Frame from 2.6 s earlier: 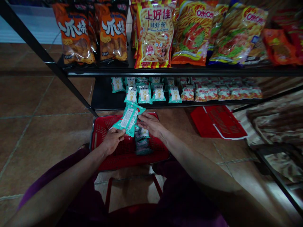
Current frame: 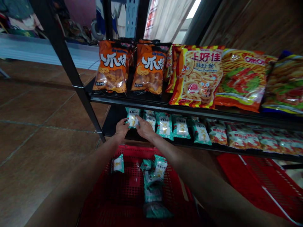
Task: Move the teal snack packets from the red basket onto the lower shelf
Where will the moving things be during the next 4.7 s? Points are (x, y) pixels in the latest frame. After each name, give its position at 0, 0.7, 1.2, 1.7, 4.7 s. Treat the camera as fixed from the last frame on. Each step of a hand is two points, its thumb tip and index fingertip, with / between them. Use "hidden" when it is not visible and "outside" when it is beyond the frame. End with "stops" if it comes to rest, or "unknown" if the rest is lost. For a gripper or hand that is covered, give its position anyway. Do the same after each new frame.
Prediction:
left hand: (129, 123)/(128, 118) (130, 125)/(129, 121) (130, 126)/(129, 121) (128, 126)/(129, 121) (139, 119)/(138, 112)

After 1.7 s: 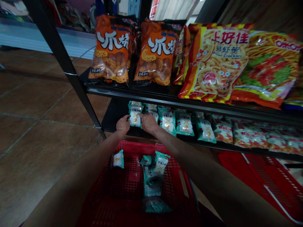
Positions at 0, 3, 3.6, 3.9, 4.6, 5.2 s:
left hand: (129, 121)/(129, 116) (141, 114)/(140, 107) (155, 129)/(152, 119) (156, 128)/(153, 119) (154, 128)/(152, 118) (142, 121)/(141, 113)

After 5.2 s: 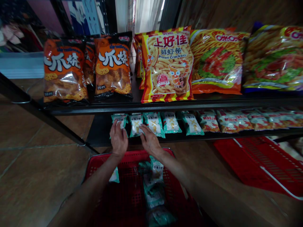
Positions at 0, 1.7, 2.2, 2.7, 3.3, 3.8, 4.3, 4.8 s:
teal snack packet: (114, 175) (114, 175) (114, 175) (110, 174) (106, 178) (120, 212) outside outside
left hand: (123, 130)/(122, 122) (110, 111)/(113, 112) (118, 164)/(122, 158) (116, 191)/(113, 177) (107, 190)/(112, 187) (103, 199)/(109, 193) (119, 211)/(120, 209) (104, 192)/(108, 182)
right hand: (142, 133)/(138, 127) (124, 112)/(122, 111) (130, 170)/(124, 165) (131, 195)/(126, 192) (133, 189)/(126, 189) outside/(130, 186) outside/(134, 194) outside/(127, 200)

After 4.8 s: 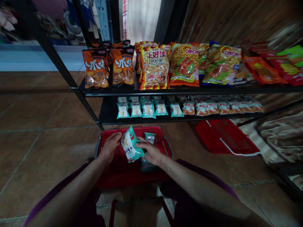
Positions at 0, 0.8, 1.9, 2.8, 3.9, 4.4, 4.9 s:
teal snack packet: (132, 145) (128, 137) (140, 142) (147, 145) (132, 139) (135, 139) (140, 141)
left hand: (122, 134)/(122, 133) (118, 135)/(115, 137) (129, 145)/(126, 148) (141, 159)/(140, 160) (133, 143)/(132, 140) (136, 144)/(134, 140) (142, 147)/(140, 141)
right hand: (135, 146)/(133, 139) (139, 139)/(140, 138) (146, 130)/(146, 130) (147, 130)/(147, 131) (140, 129)/(139, 128) (141, 128)/(140, 127) (147, 128)/(146, 129)

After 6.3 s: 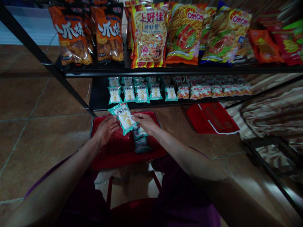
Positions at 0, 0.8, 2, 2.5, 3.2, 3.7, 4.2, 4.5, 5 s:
teal snack packet: (124, 118) (120, 122) (126, 121) (130, 114) (128, 116) (131, 115) (123, 120) (118, 116) (122, 119)
left hand: (116, 116)/(116, 117) (113, 115)/(113, 115) (121, 118)/(121, 117) (125, 125)/(125, 127) (126, 123)/(124, 123) (125, 123)/(122, 116) (119, 116)/(120, 115) (108, 112)/(111, 112) (107, 114)/(109, 114)
right hand: (131, 117)/(131, 116) (127, 125)/(129, 122) (132, 116)/(135, 117) (139, 114)/(141, 114) (137, 116)/(138, 115) (137, 113)/(138, 114) (129, 126)/(124, 123) (134, 119)/(134, 120) (127, 128)/(128, 126)

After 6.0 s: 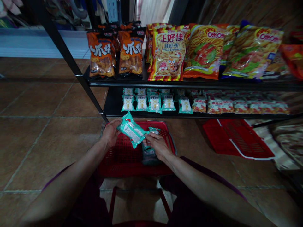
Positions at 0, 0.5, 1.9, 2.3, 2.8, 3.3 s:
teal snack packet: (133, 130) (130, 131) (145, 131) (147, 132) (140, 127) (139, 125)
left hand: (122, 120)/(122, 120) (120, 119)/(118, 118) (140, 137)/(139, 130) (138, 136)/(140, 137) (135, 131)/(136, 132) (139, 137)/(136, 133)
right hand: (144, 134)/(145, 138) (142, 135)/(143, 138) (149, 124)/(148, 124) (150, 124)/(150, 125) (148, 128)/(153, 120) (143, 133)/(141, 127)

